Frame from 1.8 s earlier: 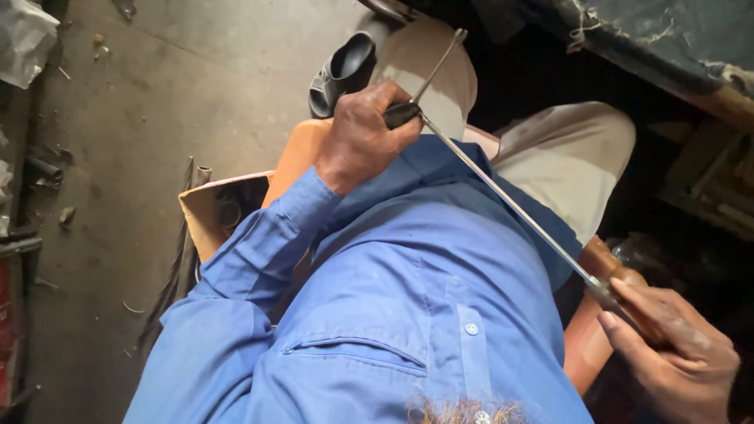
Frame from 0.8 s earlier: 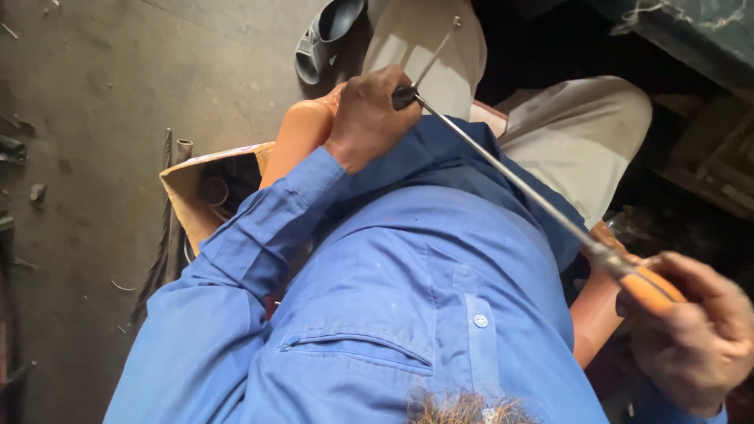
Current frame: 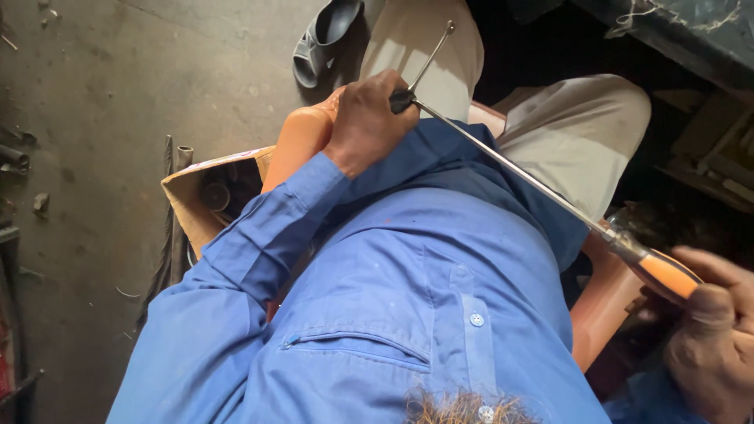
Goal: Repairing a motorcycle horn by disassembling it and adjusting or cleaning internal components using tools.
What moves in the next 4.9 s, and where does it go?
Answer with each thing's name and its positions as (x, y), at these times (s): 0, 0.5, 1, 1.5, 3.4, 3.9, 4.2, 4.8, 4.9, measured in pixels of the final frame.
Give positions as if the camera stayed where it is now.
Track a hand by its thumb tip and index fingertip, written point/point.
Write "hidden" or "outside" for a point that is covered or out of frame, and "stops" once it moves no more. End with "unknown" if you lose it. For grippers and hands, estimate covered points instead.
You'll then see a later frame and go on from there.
round black horn part: (399, 101) (399, 99) (401, 102) (398, 108) (421, 140) (425, 140) (441, 135) hidden hidden
long orange-handled screwdriver: (577, 214) (583, 209) (586, 209) (591, 214) hidden hidden hidden outside outside
small silver wrench: (431, 58) (431, 56) (434, 61) (440, 70) (461, 74) (464, 74) (470, 73) (476, 72) (476, 72)
left hand: (415, 104)/(403, 94) (417, 105)/(404, 91) (418, 107)/(404, 94) (415, 103)/(408, 100) (430, 92)/(423, 119) (432, 91)/(431, 117) (440, 94)/(433, 114) (444, 98)/(437, 116) (445, 102)/(439, 113)
right hand: (681, 289)/(677, 268) (677, 279)/(683, 263) (664, 275)/(708, 245) (727, 270)/outside outside (636, 89)/(627, 84) (454, 122)/(456, 117) (457, 114)/(455, 113) (457, 113)/(454, 118)

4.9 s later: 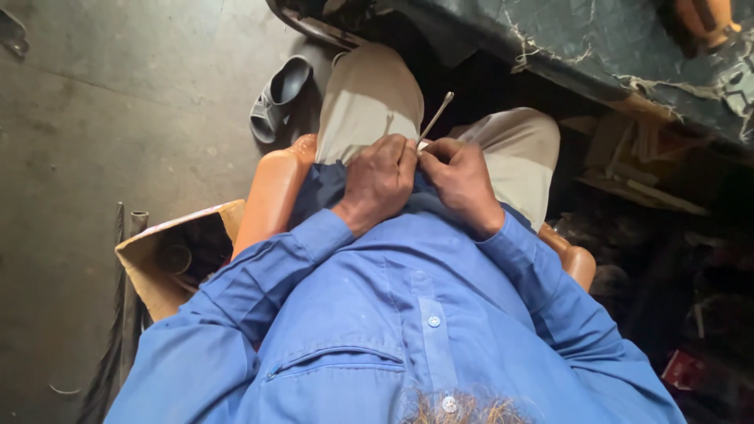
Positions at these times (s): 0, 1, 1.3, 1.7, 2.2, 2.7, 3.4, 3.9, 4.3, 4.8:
round black horn part: hidden (423, 177) (423, 178) (423, 176) (420, 178) (419, 180) (416, 188) (416, 190) (406, 187) (386, 188)
small silver wrench: (435, 119) (440, 122) (441, 124) (440, 124) (440, 126) (439, 128) (446, 137) (449, 145) (442, 145) (475, 137)
left hand: (411, 146)/(407, 156) (414, 146)/(409, 156) (415, 146)/(409, 158) (415, 145)/(411, 157) (417, 147)/(410, 159) (416, 147)/(411, 160) (415, 150)/(416, 160) (426, 152)/(424, 173) (419, 152)/(423, 170) (405, 156)/(402, 162)
right hand: (422, 153)/(419, 158) (424, 155)/(420, 159) (427, 155)/(427, 159) (426, 157)/(423, 156) (424, 160)/(427, 152) (424, 163)/(423, 158) (450, 163)/(448, 155) (451, 142)/(433, 142) (444, 141)/(433, 142) (472, 160)/(462, 175)

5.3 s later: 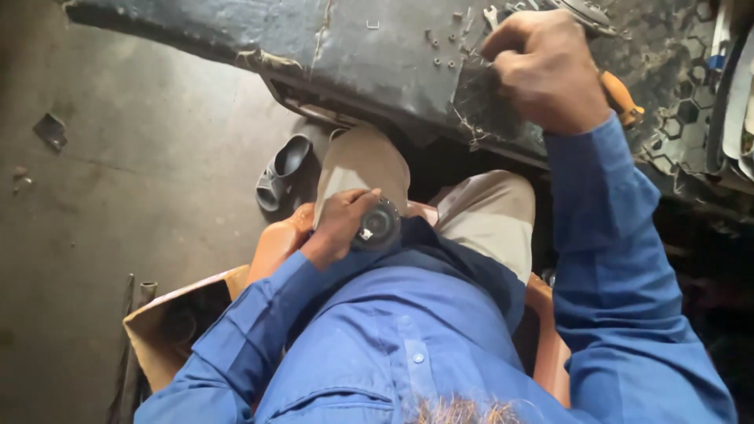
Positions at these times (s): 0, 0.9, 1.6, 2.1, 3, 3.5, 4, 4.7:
round black horn part: (376, 224) (377, 225) (395, 244) (397, 238) (408, 255) stops
small silver wrench: hidden hidden (466, 223) (468, 231) (455, 260) (447, 263) (440, 261) (436, 264)
left hand: (378, 197)/(380, 205) (384, 246)/(386, 227) (407, 262)/(407, 242) (409, 253)/(411, 233) (420, 275)/(423, 245) (424, 280)/(423, 251) (427, 277)/(423, 259) (423, 274)/(420, 257)
right hand: (504, 56)/(489, 46) (531, 159)/(536, 154) (465, 224)/(464, 220) (473, 233)/(473, 227) (461, 263)/(465, 254) (442, 271)/(440, 257) (458, 280)/(455, 265) (441, 273)/(438, 271)

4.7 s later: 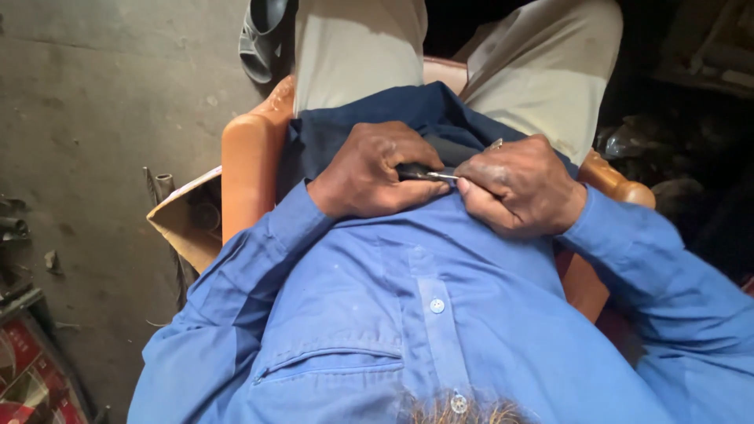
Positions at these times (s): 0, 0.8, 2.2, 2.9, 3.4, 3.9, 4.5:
round black horn part: (415, 173) (408, 161) (410, 167) (406, 164) (380, 130) (290, 68) outside
small silver wrench: (457, 174) (455, 161) (439, 110) (428, 98) (372, 41) outside outside
left hand: (438, 190)/(433, 167) (427, 179)/(431, 162) (420, 131)/(415, 147) (415, 119)/(434, 138) (371, 76)/(394, 94) outside/(283, 5) outside
right hand: (464, 186)/(460, 183) (456, 170)/(459, 170) (434, 73)/(452, 107) (418, 67)/(437, 98) unknown

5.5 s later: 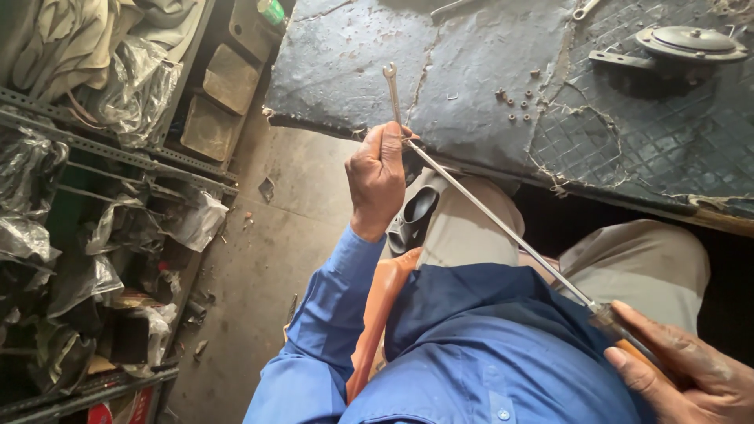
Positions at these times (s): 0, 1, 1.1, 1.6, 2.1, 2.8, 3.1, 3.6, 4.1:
round black horn part: (409, 159) (409, 161) (409, 161) (410, 161) (414, 159) (421, 168) (427, 166) (411, 167) (412, 169)
long orange-handled screwdriver: (565, 283) (572, 281) (572, 281) (572, 285) (578, 289) (594, 307) (607, 316) (654, 331) (676, 327)
small silver wrench: (395, 97) (400, 97) (401, 98) (402, 99) (410, 98) (418, 106) (431, 107) (427, 120) (429, 120)
left hand: (393, 125)/(406, 131) (397, 125)/(409, 135) (397, 125)/(410, 135) (398, 126)/(409, 135) (403, 126)/(412, 134) (411, 133)/(418, 141) (409, 138)/(425, 143) (428, 158)/(419, 141) (442, 165)/(415, 149)
right hand: (617, 351)/(626, 313) (626, 348)/(631, 307) (626, 348)/(630, 308) (625, 352)/(631, 312) (645, 363)/(647, 315) (662, 371)/(634, 329) (672, 389)/(651, 342) (715, 396)/(692, 350) (746, 392)/(717, 350)

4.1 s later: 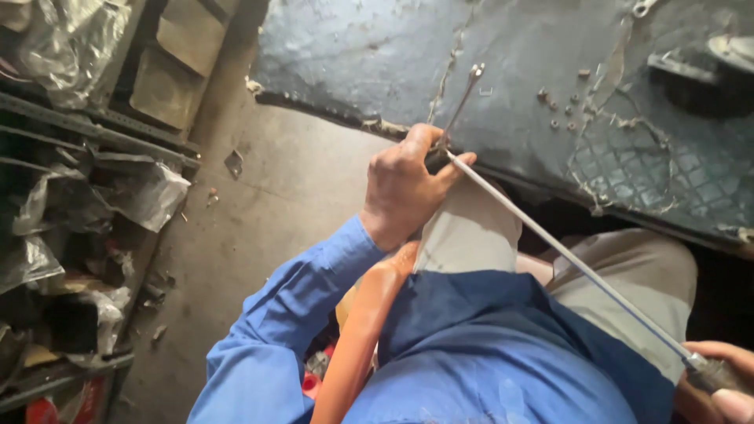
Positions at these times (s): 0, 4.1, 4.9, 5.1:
long orange-handled screwdriver: (654, 326) hidden hidden (719, 320)

